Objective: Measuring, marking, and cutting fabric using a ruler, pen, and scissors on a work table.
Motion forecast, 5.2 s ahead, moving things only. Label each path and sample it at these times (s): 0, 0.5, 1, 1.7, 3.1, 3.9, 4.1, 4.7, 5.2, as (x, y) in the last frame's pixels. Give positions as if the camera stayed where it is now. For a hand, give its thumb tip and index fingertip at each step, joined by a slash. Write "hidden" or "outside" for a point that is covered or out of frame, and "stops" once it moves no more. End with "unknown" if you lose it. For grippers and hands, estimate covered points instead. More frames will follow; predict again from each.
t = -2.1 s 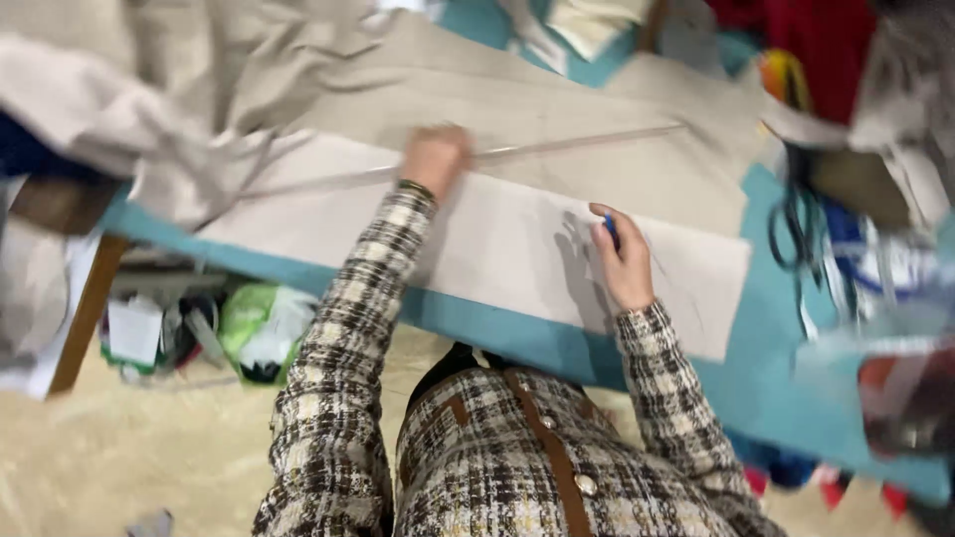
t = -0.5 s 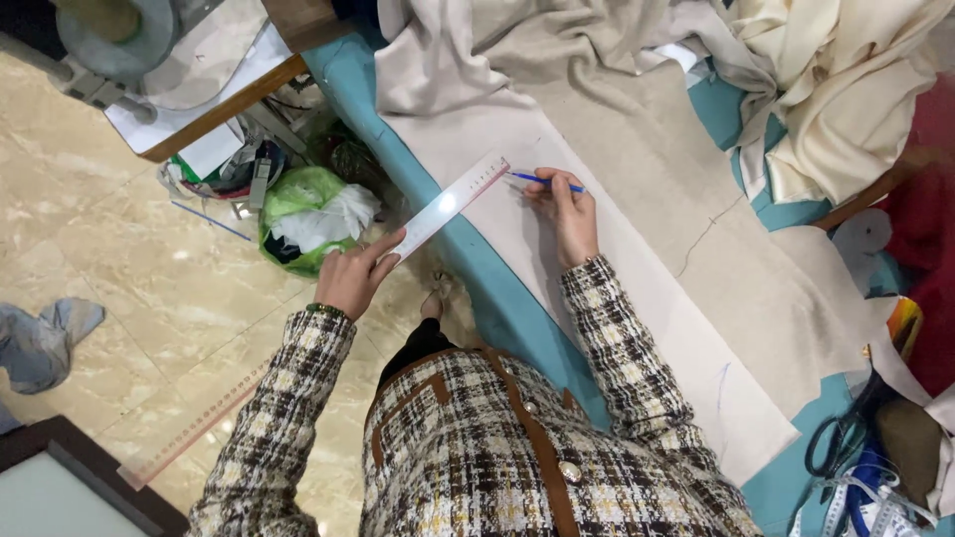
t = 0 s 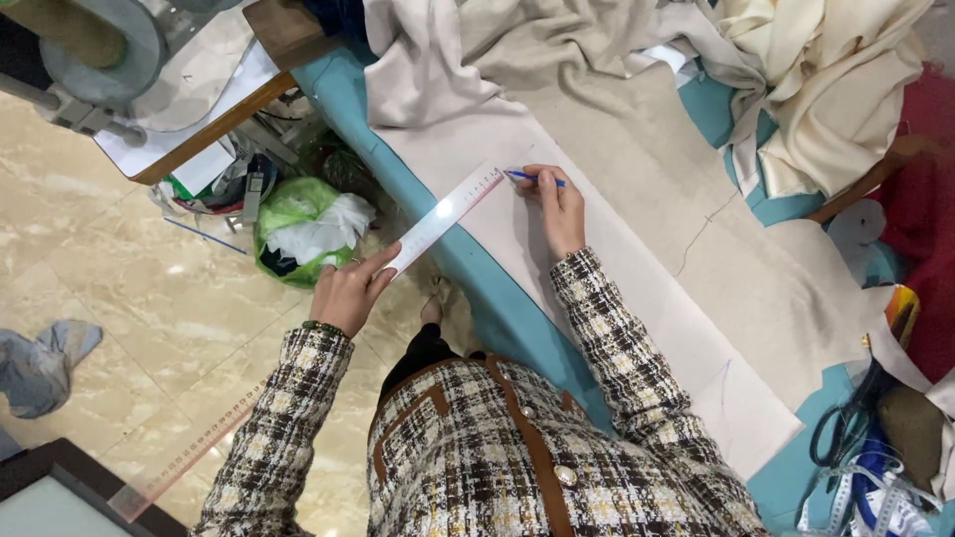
long clear ruler with red markings: (316, 336) (314, 338) (457, 306) (627, 302) (640, 289) (630, 296) (635, 298) (625, 288) (606, 287)
blue pen: (537, 178) (548, 185) (608, 336) (740, 387) (792, 379) (547, 169) (569, 189) (823, 393) (700, 323)
left hand: (394, 273)/(399, 250) (396, 273)/(399, 251) (552, 324)/(568, 307) (518, 244)/(507, 196) (530, 238)/(531, 199) (557, 295)/(562, 246) (564, 293)/(569, 253) (577, 282)/(574, 240) (598, 292)/(599, 269)
right hand: (545, 171)/(524, 168) (543, 175)/(526, 182) (567, 330)/(582, 301) (702, 372)/(743, 361) (776, 364)/(786, 355) (555, 162)/(542, 158) (578, 184)/(566, 180) (843, 392)/(818, 386) (685, 312)/(690, 292)

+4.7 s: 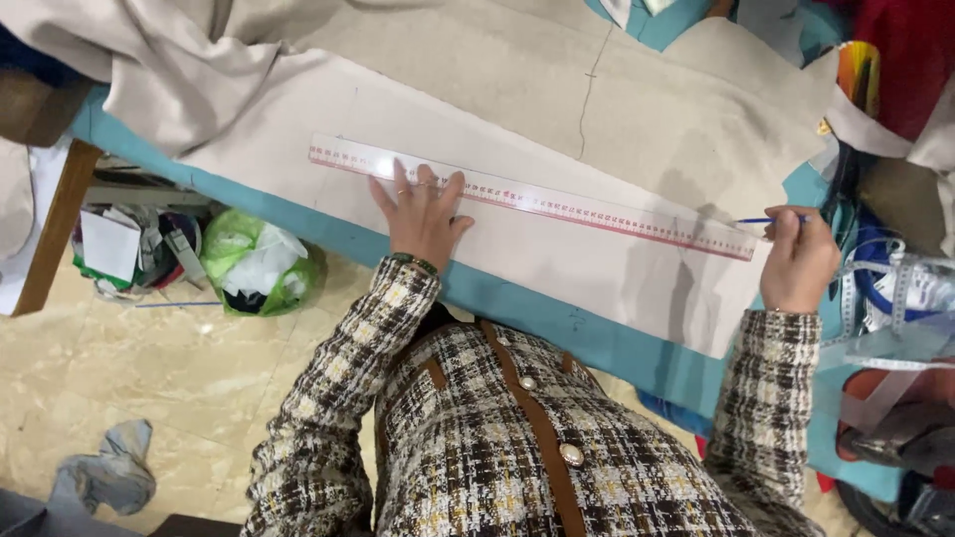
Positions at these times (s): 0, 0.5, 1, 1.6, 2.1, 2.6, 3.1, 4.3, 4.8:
long clear ruler with red markings: (528, 200) (518, 204) (379, 246) (310, 245) (314, 243) (308, 243) (311, 243) (316, 236) (373, 269)
blue pen: (771, 219) (606, 208) (404, 217) (370, 157) (358, 159) (357, 157) (357, 156) (406, 273) (467, 264)
left hand: (476, 217)/(454, 174) (507, 215)/(497, 191) (363, 271)/(363, 254) (296, 226)/(297, 196) (297, 224)/(300, 193) (285, 224)/(285, 187) (292, 226)/(292, 190) (300, 256)/(286, 216) (386, 268)/(390, 247)
right hand: (789, 211)/(767, 212) (582, 205)/(581, 180) (361, 242)/(359, 206) (376, 153)/(357, 153) (351, 158)/(339, 149) (352, 157)/(341, 150) (350, 158)/(340, 150) (383, 278)/(380, 262) (407, 259)/(412, 239)

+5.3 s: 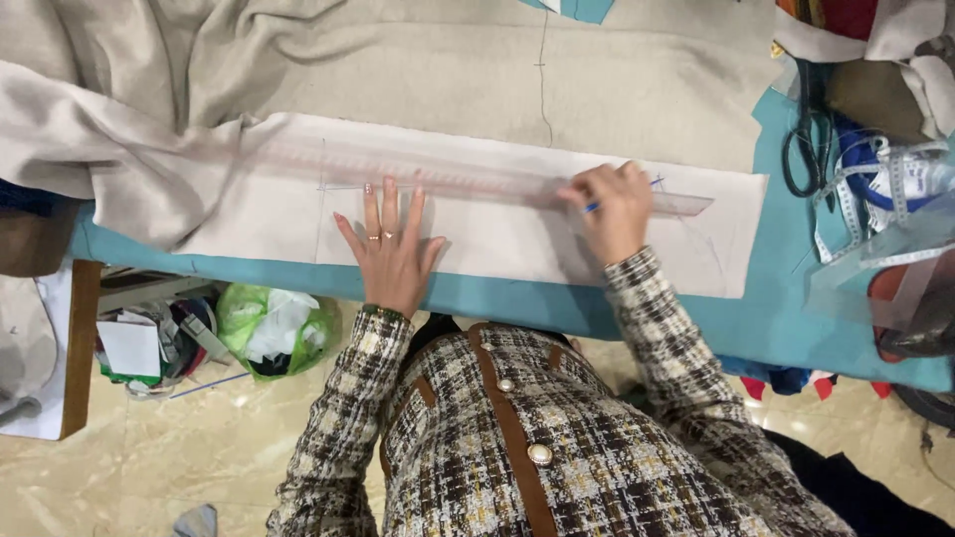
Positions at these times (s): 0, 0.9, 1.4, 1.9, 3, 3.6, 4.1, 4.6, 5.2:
long clear ruler with red markings: (440, 178) (526, 84) stops
blue pen: (615, 197) (348, 198) (611, 175) (765, 162) stops
large black tailor's scissors: (806, 116) (806, 116) (806, 116) (797, 118) (752, 178) (428, 162) stops
white measuring tape: (873, 191) (873, 191) (873, 191) (873, 191) (873, 191) (873, 191) (873, 191) (868, 135) (706, 147)
left hand: (442, 230)/(419, 187) (343, 235)/(280, 210) (349, 226)/(296, 208) (321, 234)/(270, 223) (323, 242)/(281, 185) (341, 259)/(323, 197) (449, 265)/(430, 204) (562, 247)/(562, 212) (433, 158)/(456, 139)
right hand: (553, 193)/(573, 190) (439, 187)/(428, 148) (697, 98)/(691, 85) (784, 171)/(834, 130) (703, 235)/(747, 207) (450, 214)/(468, 165) (763, 215)/(788, 210) (827, 137)/(827, 147) (578, 203)/(570, 203)

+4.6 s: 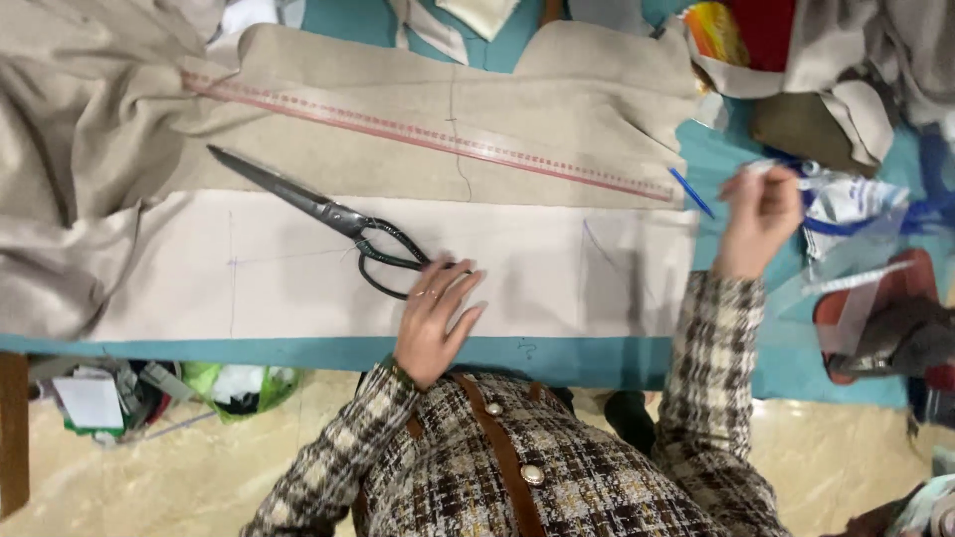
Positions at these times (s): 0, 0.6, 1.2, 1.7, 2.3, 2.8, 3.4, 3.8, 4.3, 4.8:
white measuring tape: (783, 172) (605, 211) (537, 212) (526, 174) (610, 194) (768, 270) (775, 254) (768, 259) (737, 273) (737, 273)
left hand: (483, 304)/(481, 269) (338, 229)/(363, 206) (239, 247)/(264, 225) (171, 275)/(188, 259) (454, 301)/(455, 295) (606, 262)/(611, 262) (598, 269)/(603, 247) (591, 287)/(598, 263) (435, 312)/(441, 295) (314, 295)/(303, 251)
right hand: (743, 175)/(745, 185) (494, 261)/(487, 260) (637, 197)/(639, 192) (726, 191)/(743, 161) (536, 297)/(530, 262) unknown

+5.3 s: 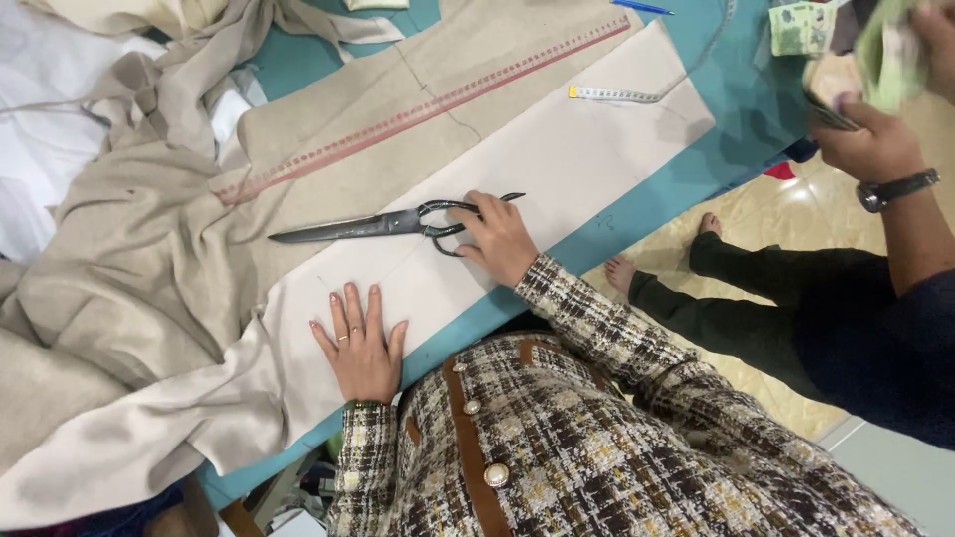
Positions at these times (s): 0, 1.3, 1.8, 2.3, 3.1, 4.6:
large black tailor's scissors: (406, 222) (406, 214) (406, 214) (399, 227) (390, 246) (368, 243)
left hand: (407, 322)/(374, 287) (357, 321)/(323, 297) (376, 367)/(315, 356) (374, 331)/(322, 320) (376, 354)/(326, 340) (369, 379)/(339, 365)
right hand: (458, 249)/(450, 208) (519, 151)/(507, 108) (460, 215)/(451, 179) (465, 239)/(446, 195) (443, 261)/(435, 216) (429, 270)/(410, 215)

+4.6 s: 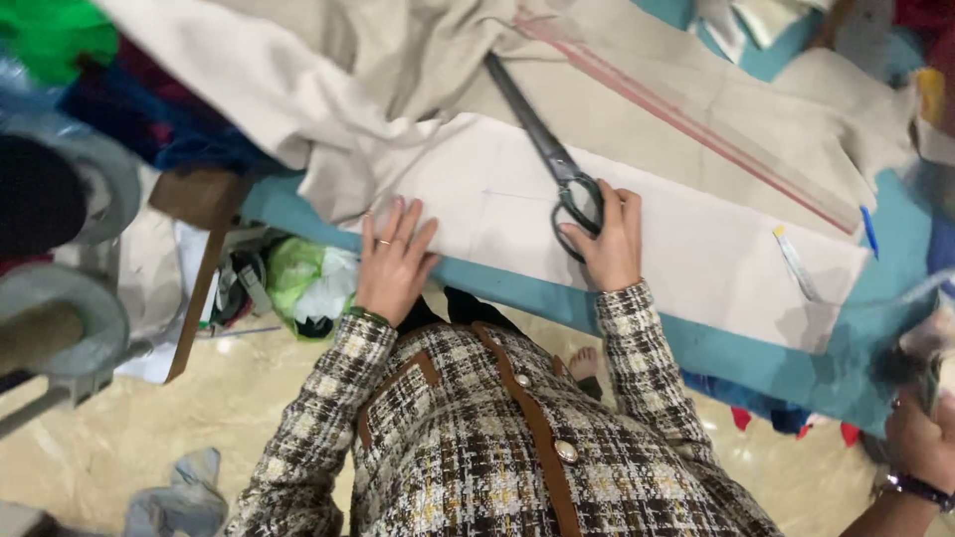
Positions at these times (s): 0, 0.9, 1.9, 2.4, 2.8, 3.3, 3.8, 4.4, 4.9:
long clear ruler with red markings: (694, 121) (694, 121) (694, 121) (694, 121) (694, 121) (696, 124) (949, 26) (898, 21) hidden
large black tailor's scissors: (563, 167) (571, 207) (588, 197) stops
large beige fabric with pale underside: (515, 97) (515, 97) hidden hidden hidden (484, 100) (505, 109) (488, 114) (491, 95)
left hand: (439, 254)/(436, 220) (320, 240)/(319, 206) unknown
right hand: (561, 231)/(600, 182) (555, 242)/(586, 214) (611, 196)/(605, 159) (395, 44)/outside (485, 51)/(475, 19) (618, 113)/(648, 76) outside (814, 115)/(843, 77) (937, 37)/(947, 38)

